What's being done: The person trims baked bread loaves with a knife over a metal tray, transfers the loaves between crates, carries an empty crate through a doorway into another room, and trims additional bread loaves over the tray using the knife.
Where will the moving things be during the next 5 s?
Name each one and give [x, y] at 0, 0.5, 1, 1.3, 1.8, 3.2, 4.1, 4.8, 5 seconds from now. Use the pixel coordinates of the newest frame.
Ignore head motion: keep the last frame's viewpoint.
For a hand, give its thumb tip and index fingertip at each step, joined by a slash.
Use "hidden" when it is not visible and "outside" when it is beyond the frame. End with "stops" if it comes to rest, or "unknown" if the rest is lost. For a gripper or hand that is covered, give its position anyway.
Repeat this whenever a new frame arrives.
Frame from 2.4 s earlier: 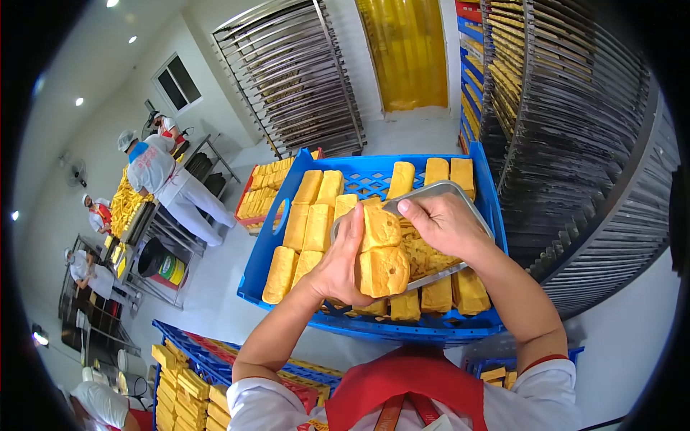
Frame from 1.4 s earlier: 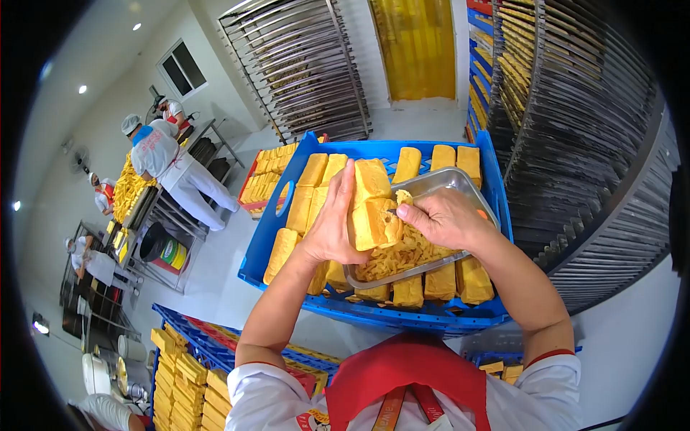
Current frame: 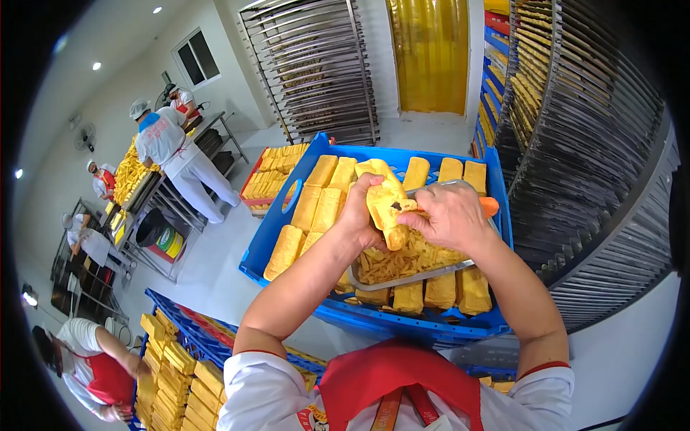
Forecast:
orange-handled knife: [453, 206] [444, 199] [452, 209] [446, 207] [450, 252] [399, 198] [472, 277] [475, 246] [451, 224]
metal tray of trimmings: [420, 239] [420, 239] [420, 239] [420, 239] [412, 229] [311, 228] [304, 231] stops
pair of yellow bread loaves: [385, 201] [380, 193] [378, 186] [377, 183] [357, 134] [390, 171] stops
pair of yellow bread loaves: [372, 296] [372, 296] [372, 296] [372, 296] [372, 296] [372, 296] [379, 272] [377, 255] [336, 228]
left hand: [380, 176]/[406, 189] [372, 165]/[398, 179] [369, 157]/[393, 170] [364, 155]/[394, 167] [360, 120]/[356, 123] [392, 295]/[381, 270] [395, 290]/[364, 249] [370, 244]/[390, 238] [313, 203]/[356, 197]
right hand: [403, 216]/[429, 209] [403, 215]/[428, 209] [412, 223]/[433, 216] [404, 225]/[428, 215] [423, 290]/[443, 264] [376, 217]/[371, 217] [454, 295]/[459, 280] [455, 257]/[467, 248] [453, 226]/[459, 232]

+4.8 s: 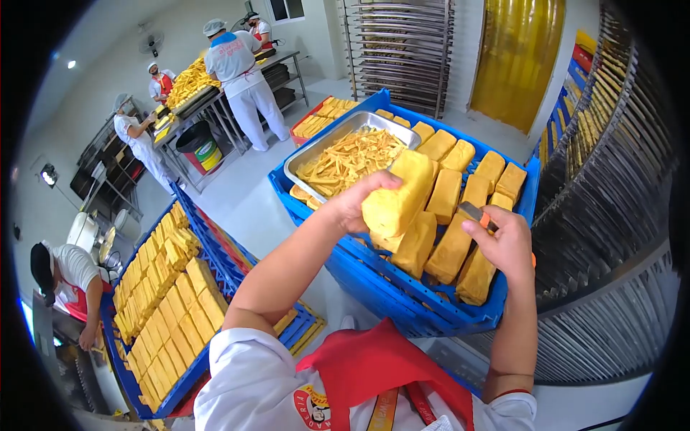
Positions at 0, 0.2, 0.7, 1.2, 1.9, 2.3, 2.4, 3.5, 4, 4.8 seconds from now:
orange-handled knife: [491, 224] [475, 194] [376, 126] [388, 135] [360, 125] [382, 153] [386, 150] [396, 139] [379, 126] [396, 144]
pair of yellow bread loaves: [399, 196] [370, 154] [333, 124] [335, 120] [327, 106] [332, 110] [331, 111] [325, 103] [327, 108] [318, 108]
left hand: [396, 179]/[416, 187] [359, 124]/[399, 136] [331, 96]/[361, 115] [334, 98]/[360, 113] [328, 102]/[350, 105] [318, 89]/[348, 98] [315, 87]/[345, 98] [291, 95]/[333, 87] [297, 98]/[340, 92] [310, 112]/[327, 89]
right hand: [469, 226]/[483, 225] [476, 195]/[480, 205] [345, 123]/[370, 131] [339, 146]/[368, 145] [329, 131]/[360, 134] [337, 163]/[367, 156] [344, 165]/[374, 156] [342, 128]/[369, 144] [344, 123]/[376, 128] [361, 155]/[393, 154]

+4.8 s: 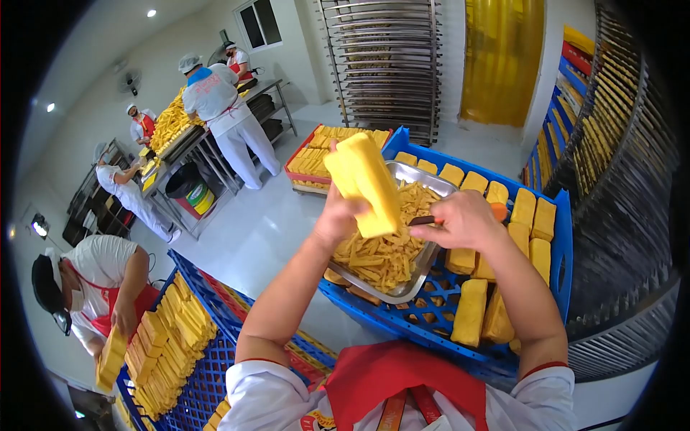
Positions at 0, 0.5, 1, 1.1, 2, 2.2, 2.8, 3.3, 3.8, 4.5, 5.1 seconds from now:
orange-handled knife: [453, 218] [437, 197] [425, 202] [423, 208] [414, 220] [413, 221] [489, 260] [530, 283] [544, 282] [547, 272] [558, 266]
pair of yellow bread loaves: [363, 185] [386, 205] [383, 222] [383, 223] [375, 197] [376, 195] [417, 237] [454, 300] [443, 300] [435, 299] [435, 299]
pair of yellow bread loaves: [461, 260] [461, 260] [461, 260] [461, 260] [461, 260] [461, 260] [461, 260] [461, 260] [461, 260] [461, 260] [496, 252]
left hand: [359, 198]/[361, 149] [378, 248]/[356, 160] [378, 250]/[369, 175] [378, 250]/[368, 176] [377, 234]/[346, 155] [376, 228]/[349, 152] [360, 232]/[439, 205] [477, 310]/[453, 264] [480, 304]/[451, 288] [511, 253]/[479, 230] [503, 263]/[483, 201]
right hand: [416, 235]/[448, 227] [415, 208]/[439, 215] [393, 234]/[424, 204] [394, 234]/[424, 219] [385, 251]/[420, 229] [384, 235]/[415, 237] [463, 212]/[478, 202] [491, 294]/[513, 272] [507, 299]/[526, 279] [527, 268]/[534, 259] [551, 246]/[552, 250]

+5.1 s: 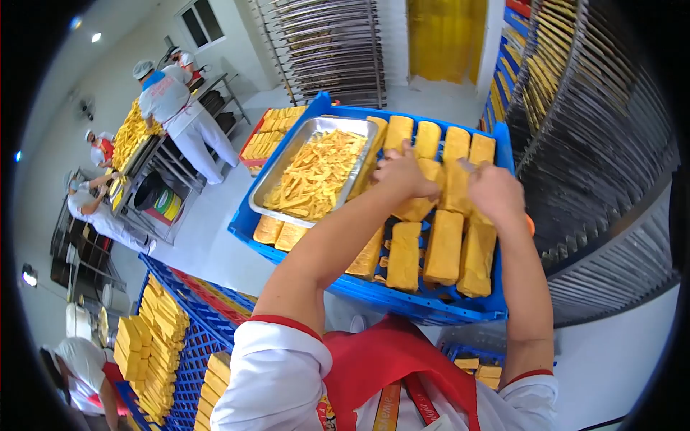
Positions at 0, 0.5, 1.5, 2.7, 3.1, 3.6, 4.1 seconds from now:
orange-handled knife: [494, 194] [396, 154] [309, 144] [356, 151] [336, 149] [309, 146] [272, 145]
pair of yellow bread loaves: [420, 190] [305, 161] [285, 158] [280, 143] [275, 141] [268, 149] [251, 141]
left hand: [431, 200]/[401, 142] [301, 201]/[271, 107] [284, 196]/[252, 115] [292, 177]/[236, 116] [290, 171]/[230, 113] [244, 122]/[279, 122] [215, 147]/[245, 119]
right hand: [478, 173]/[485, 178] [355, 123]/[363, 145] [281, 146]/[319, 157] [307, 148]/[344, 167] [293, 146]/[329, 169] [278, 151]/[303, 151] [262, 142]/[285, 162]

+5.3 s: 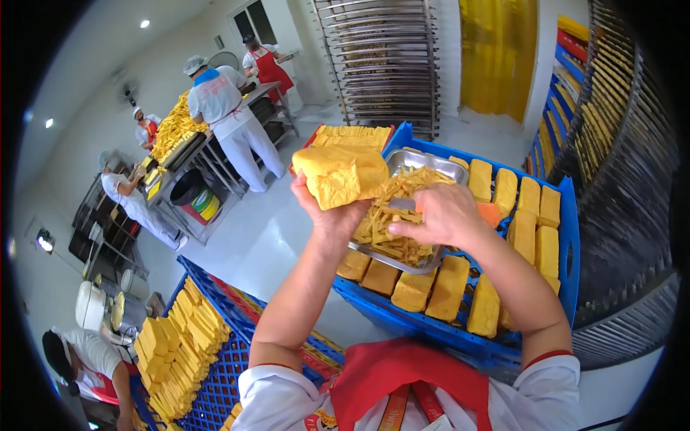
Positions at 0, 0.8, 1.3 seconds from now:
orange-handled knife: [444, 209] [531, 233] [552, 237]
pair of yellow bread loaves: [341, 176] [500, 243] [500, 243]
left hand: [297, 170]/[338, 145] [509, 175]/[485, 171] [509, 202]/[490, 159]
right hand: [396, 222]/[429, 215] [517, 243]/[529, 248] [537, 218]/[540, 224]

